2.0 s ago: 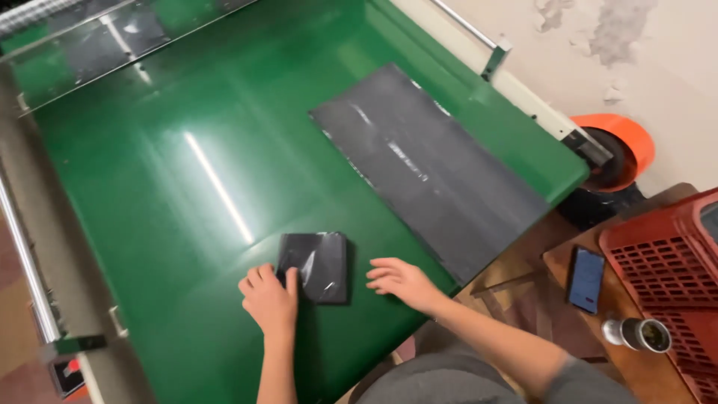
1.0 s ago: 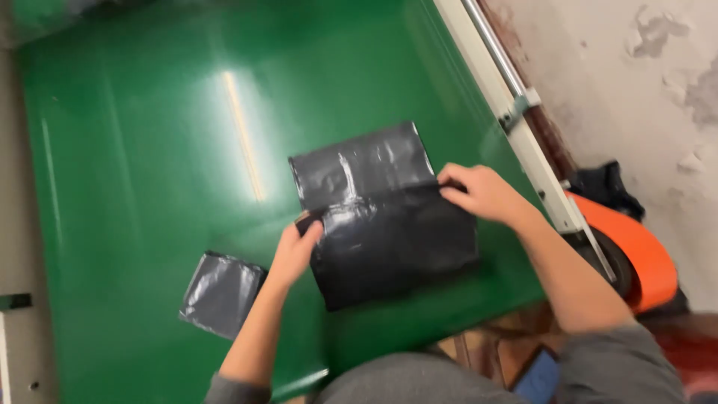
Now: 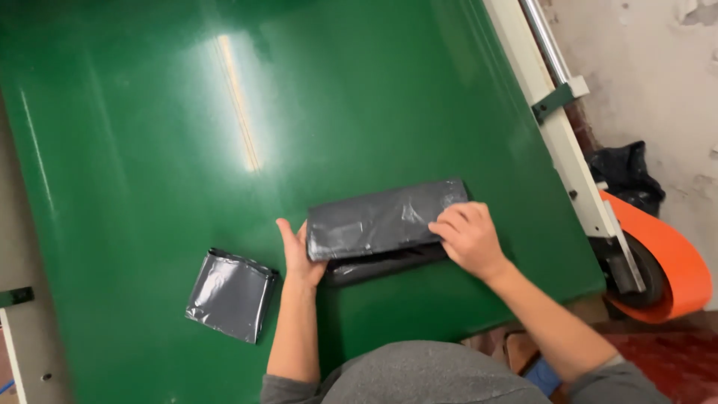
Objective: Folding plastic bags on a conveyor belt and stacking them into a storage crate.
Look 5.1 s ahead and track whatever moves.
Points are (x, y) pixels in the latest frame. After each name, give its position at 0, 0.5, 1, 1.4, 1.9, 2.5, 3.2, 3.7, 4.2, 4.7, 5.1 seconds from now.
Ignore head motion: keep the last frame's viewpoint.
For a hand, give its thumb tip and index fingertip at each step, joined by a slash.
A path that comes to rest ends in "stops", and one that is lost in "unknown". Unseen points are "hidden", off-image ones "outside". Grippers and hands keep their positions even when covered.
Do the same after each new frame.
black plastic bag: (231, 295) (231, 295) (231, 295) (231, 295) (231, 295) (253, 306) outside hidden hidden hidden hidden
black plastic bag: (387, 227) (394, 234) (429, 231) (439, 233) (302, 283) (234, 302) outside outside outside hidden hidden
left hand: (280, 219)/(328, 208) (350, 286)/(346, 279) (394, 208)/(393, 229) (416, 206)/(400, 206) (266, 294)/(259, 286) (237, 268)/(220, 263) unknown
right hand: (442, 235)/(433, 226) (418, 281)/(406, 256) (447, 257)/(437, 250) (458, 246)/(449, 245) (348, 276)/(352, 250) (258, 309)/(284, 271) outside outside outside outside/(302, 392) outside/(286, 385)

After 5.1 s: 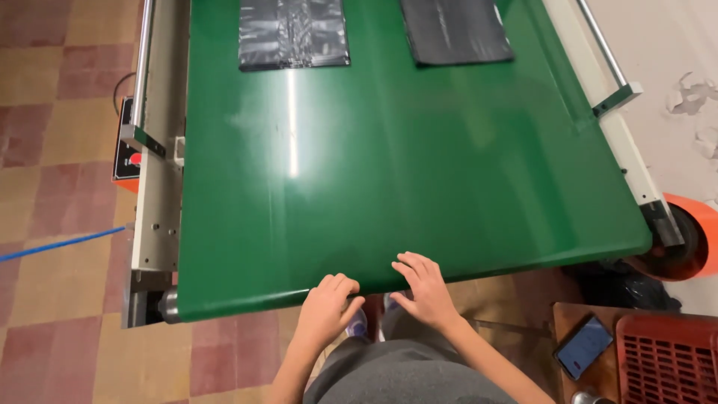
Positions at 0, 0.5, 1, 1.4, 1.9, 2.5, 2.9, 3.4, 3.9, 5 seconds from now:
black plastic bag: (293, 31) (293, 31) (302, 177) (305, 181) (340, 150) (345, 133) (332, 142) (323, 169) (326, 178) (345, 197)
black plastic bag: (455, 29) (455, 29) (455, 29) (455, 29) (455, 29) (455, 29) (455, 29) (455, 29) (455, 29) (537, 138)
left hand: (362, 301)/(353, 293) (363, 285)/(348, 244) (336, 291)/(333, 260) (278, 303)/(282, 278) (276, 128)/(273, 127) (283, 109)/(269, 106) (261, 139)/(305, 147) (321, 182)/(311, 156) (295, 220)/(280, 177) (437, 283)/(459, 235)
right hand: (393, 296)/(396, 264) (388, 280)/(395, 234) (378, 305)/(356, 255) (377, 272)/(364, 261) (387, 137)/(392, 131) (358, 120)/(364, 103) (365, 146)/(363, 138) (346, 199)/(350, 181) (361, 179)/(388, 147) (471, 285)/(486, 241)

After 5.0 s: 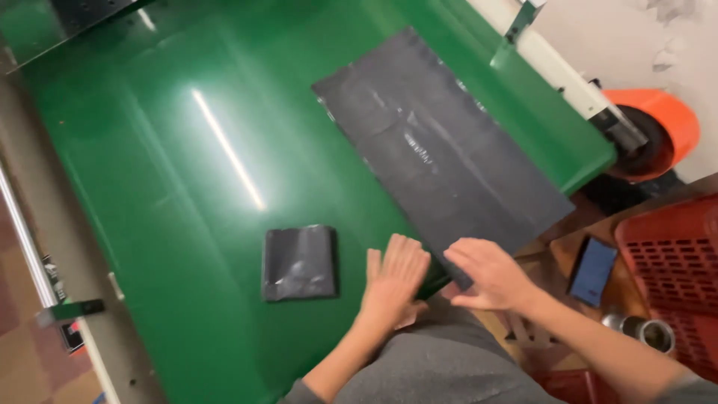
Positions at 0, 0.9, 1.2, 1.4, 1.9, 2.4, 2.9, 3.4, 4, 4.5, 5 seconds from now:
black plastic bag: (300, 263) (300, 263) (300, 263) (300, 263) (300, 263) (300, 263) (300, 263) (300, 263) (310, 278) (431, 317) outside
black plastic bag: (440, 155) (396, 173) (403, 176) (404, 180) (408, 194) (415, 189) (430, 189) (420, 182) (328, 244) (382, 281) outside
left hand: (424, 308)/(422, 253) (332, 141)/(318, 144) (342, 135)/(321, 130) (376, 146)/(374, 149) (346, 200)/(345, 194) (412, 237)/(407, 233) (424, 171)/(410, 179) (390, 231)/(378, 229) (286, 260)/(271, 256) (408, 287)/(418, 266) (469, 298)/(467, 270)
right hand: (455, 299)/(449, 252) (404, 87)/(404, 78) (399, 104)/(395, 89) (401, 104)/(395, 96) (475, 174)/(470, 169) (442, 227)/(425, 209) (467, 185)/(455, 184) (423, 191)/(423, 173) (320, 268)/(318, 217) (444, 297)/(445, 273) outside

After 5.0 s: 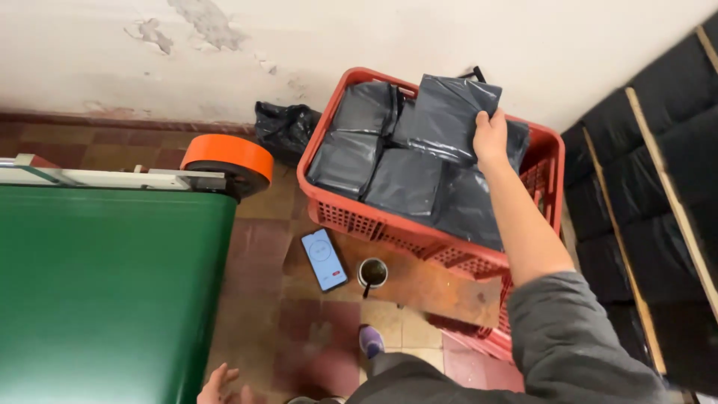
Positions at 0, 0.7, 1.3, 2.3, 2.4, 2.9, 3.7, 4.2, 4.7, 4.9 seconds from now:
left hand: (245, 382)/(223, 364) outside outside outside outside outside outside outside outside outside
right hand: (481, 112)/(482, 106) (303, 160)/(302, 135) outside outside outside outside outside outside outside outside

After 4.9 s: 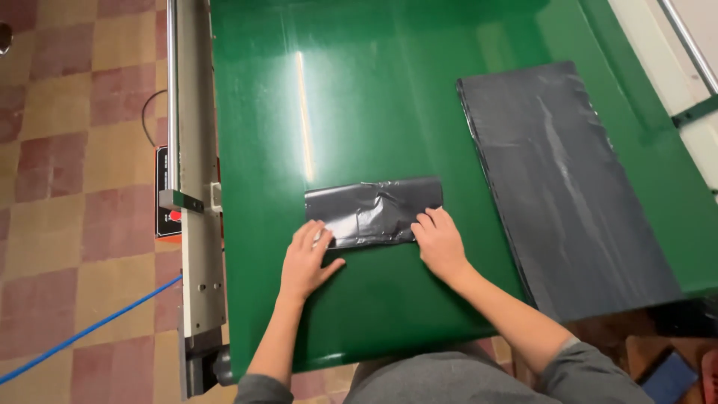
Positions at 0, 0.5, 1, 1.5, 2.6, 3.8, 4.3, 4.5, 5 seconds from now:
black plastic bag: (374, 212) (415, 225) (418, 229) (410, 227) (410, 227) (410, 227) (410, 227) (410, 227) (430, 250)
black plastic bag: (561, 189) (561, 189) (561, 189) (536, 187) (510, 215) (543, 238) (547, 234) (559, 235) (432, 217)
left hand: (340, 253)/(324, 222) (373, 206)/(383, 224) (392, 214)/(374, 207) (538, 309)/(541, 295) (476, 161)/(462, 152) (525, 280)/(517, 278) (553, 216)/(530, 214) (561, 214)/(551, 207) (418, 211)/(404, 203)
right hand: (419, 233)/(414, 222) (408, 256)/(401, 248) (443, 253)/(436, 246) (621, 311)/(626, 261) (531, 149)/(529, 131) (565, 286)/(556, 267) (580, 251)/(575, 246) (583, 254)/(578, 247) (461, 222)/(471, 201)

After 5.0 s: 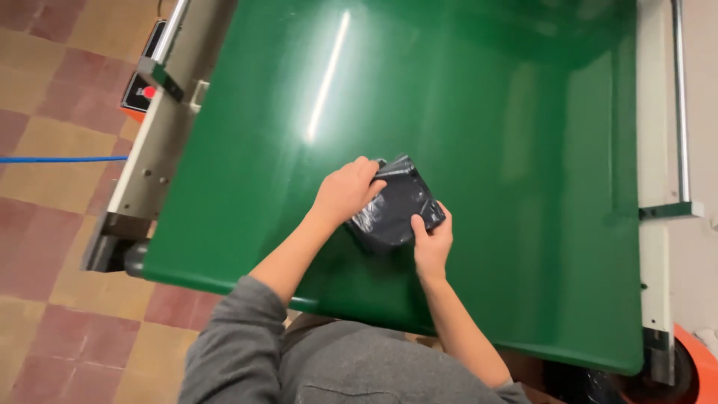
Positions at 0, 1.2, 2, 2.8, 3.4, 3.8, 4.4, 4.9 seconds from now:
black plastic bag: (379, 228) (464, 341) hidden hidden hidden hidden hidden hidden
black plastic bag: (395, 202) (466, 338) outside outside outside hidden hidden hidden
black plastic bag: hidden hidden hidden hidden hidden (366, 224) (294, 191) (332, 218)
left hand: (383, 184)/(373, 170) (468, 317)/(477, 304) outside outside outside outside/(398, 388) (295, 278)/(283, 231) (264, 285)/(266, 272)
right hand: (418, 215)/(435, 200) outside outside outside outside outside (345, 274)/(351, 246) (388, 298)/(393, 289)

